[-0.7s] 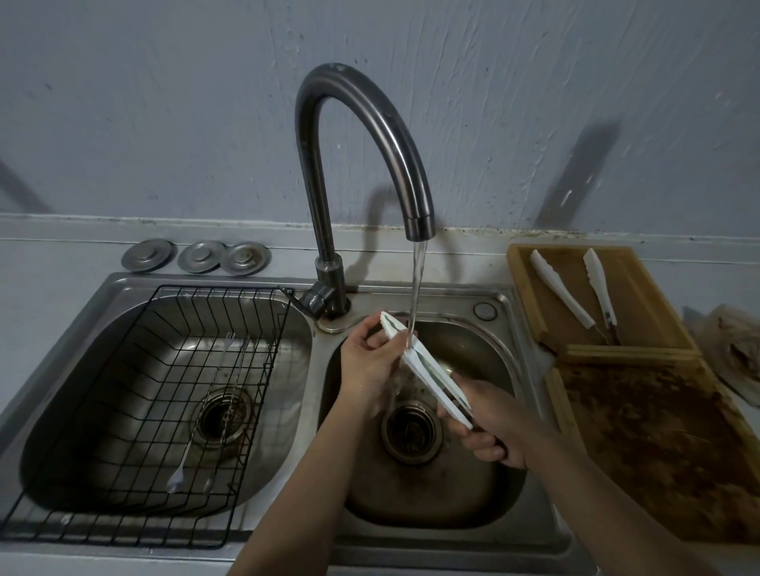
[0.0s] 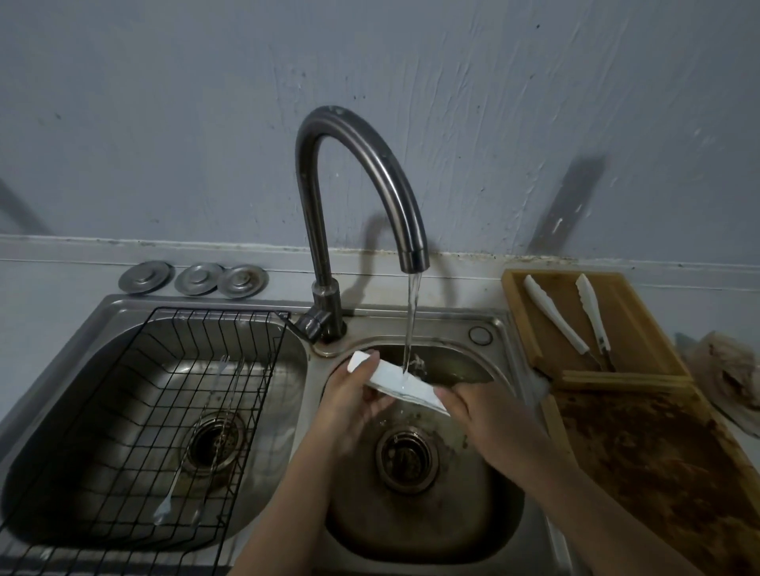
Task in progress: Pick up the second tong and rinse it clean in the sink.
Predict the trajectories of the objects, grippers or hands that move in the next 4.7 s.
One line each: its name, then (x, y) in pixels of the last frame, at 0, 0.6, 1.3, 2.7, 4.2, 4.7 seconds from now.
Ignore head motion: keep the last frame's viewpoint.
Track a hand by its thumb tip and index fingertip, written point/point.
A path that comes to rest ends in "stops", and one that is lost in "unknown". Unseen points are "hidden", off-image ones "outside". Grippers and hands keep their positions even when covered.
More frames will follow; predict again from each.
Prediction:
white tongs with metal hinge: (410, 387) (423, 373) (386, 369) (421, 417) (557, 337) (578, 314)
white tongs with metal hinge: (578, 323) (578, 323) (578, 323) (578, 323) (578, 323) (611, 310)
left hand: (374, 354)/(380, 357) (381, 357)/(378, 341) (398, 418)/(392, 401) (298, 314)/(296, 311) (476, 373)/(465, 354) (533, 336)/(542, 327)
right hand: (434, 385)/(455, 423) (452, 401)/(451, 362) (365, 341)/(368, 315) (421, 434)/(438, 408) (552, 346)/(560, 365) (600, 314)/(635, 315)

